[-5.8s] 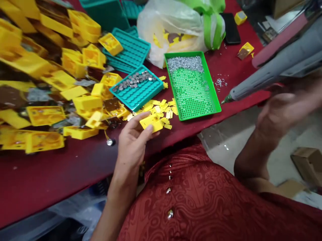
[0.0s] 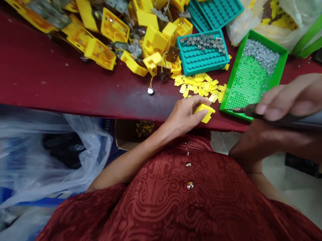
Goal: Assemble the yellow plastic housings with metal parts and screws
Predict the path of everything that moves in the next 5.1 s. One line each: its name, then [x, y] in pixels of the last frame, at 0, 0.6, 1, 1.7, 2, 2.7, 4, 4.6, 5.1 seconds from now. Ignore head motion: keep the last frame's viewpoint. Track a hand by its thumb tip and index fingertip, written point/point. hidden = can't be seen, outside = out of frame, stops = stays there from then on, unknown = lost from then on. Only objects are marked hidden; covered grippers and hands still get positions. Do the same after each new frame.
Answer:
yellow plastic housing: [205, 112] [132, 129] hidden hidden hidden hidden hidden hidden hidden
yellow plastic housing: [134, 64] [134, 64] [134, 64] [147, 69] [133, 57] [140, 52] hidden [132, 53] [111, 54]
small grey circuit board with wires: hidden hidden hidden hidden [136, 74] [137, 74] hidden hidden [119, 85]
yellow housing with wired brown board: [173, 63] [173, 63] [173, 63] [170, 63] [186, 56] outside hidden hidden hidden
left hand: [207, 114]/[210, 109] [138, 130]/[138, 130] [133, 82]/[137, 80] [134, 70]/[131, 63] [120, 56]/[116, 44] [124, 41]/[124, 38] unknown

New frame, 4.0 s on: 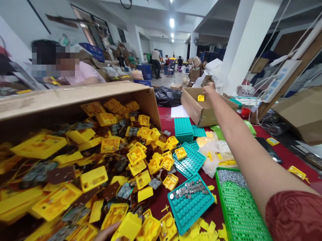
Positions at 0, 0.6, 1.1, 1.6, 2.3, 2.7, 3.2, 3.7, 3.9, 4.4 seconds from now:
yellow plastic housing: hidden [128, 224] outside outside outside outside outside outside outside outside

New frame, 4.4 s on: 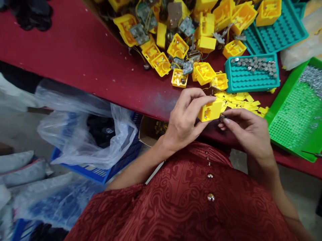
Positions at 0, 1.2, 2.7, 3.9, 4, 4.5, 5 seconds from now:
yellow plastic housing: [211, 110] [212, 107] [183, 99] [194, 119] [195, 119] [203, 120] [208, 122]
small grey circuit board with wires: hidden hidden [195, 107] [200, 110] [198, 108] [205, 106] [210, 107]
small round metal buzzer: [222, 118] hidden hidden [208, 118] [208, 118] [208, 121] [211, 122]
left hand: [209, 115]/[217, 100] [203, 116]/[202, 102] [194, 111]/[182, 88] [200, 121]/[198, 109] [196, 116]/[196, 111] [201, 114]/[204, 116] [210, 117]/[213, 117]
right hand: [221, 120]/[221, 114] [213, 109]/[212, 115] [198, 114]/[197, 112] [211, 117]/[209, 120] [212, 116]/[210, 119] [211, 121]/[208, 121] [215, 123]/[211, 122]

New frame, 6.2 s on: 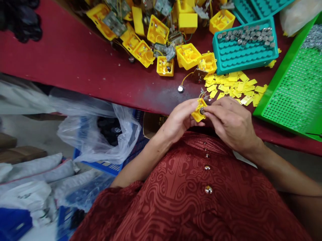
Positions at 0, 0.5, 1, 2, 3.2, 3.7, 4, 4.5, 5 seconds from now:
yellow plastic housing: [199, 110] [195, 104] [196, 114] [180, 109] [188, 110] [188, 108] [187, 105] [190, 105] [190, 105]
small grey circuit board with wires: [203, 96] [199, 88] [210, 105] [190, 121] [189, 120] [192, 110] [193, 109] [197, 107] [197, 108]
small round metal buzzer: [203, 111] hidden hidden [185, 111] [191, 114] hidden hidden hidden hidden
left hand: [204, 102]/[206, 104] [213, 106]/[201, 98] [213, 114]/[210, 108] [183, 103]/[191, 95] [192, 111]/[195, 98] [194, 118]/[191, 95] [196, 114]/[191, 92] [196, 115]/[196, 88] [197, 117]/[198, 90]
right hand: [206, 112]/[202, 115] [225, 102]/[220, 99] [215, 108]/[212, 90] [199, 120]/[193, 123] [202, 117]/[193, 121] [201, 105]/[195, 109] [203, 104]/[197, 107] [206, 103]/[200, 105] [205, 105]/[203, 107]

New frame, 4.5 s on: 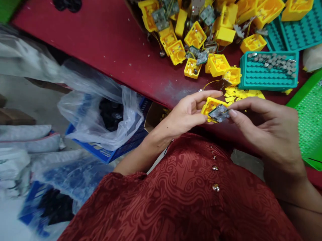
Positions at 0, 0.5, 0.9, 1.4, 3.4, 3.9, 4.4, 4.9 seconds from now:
yellow plastic housing: [214, 110] [214, 110] [214, 109] [216, 107] [239, 111] [255, 122] [267, 135] [264, 135]
small grey circuit board with wires: [220, 114] [220, 114] [220, 113] [219, 111] [239, 111] [255, 123] [267, 135] [264, 135]
left hand: [220, 120]/[222, 97] [219, 122]/[224, 99] [220, 120]/[225, 97] [223, 120]/[225, 95] [251, 115]/[243, 97] [270, 130]/[258, 114] [284, 146]/[272, 132] [279, 145]/[268, 133]

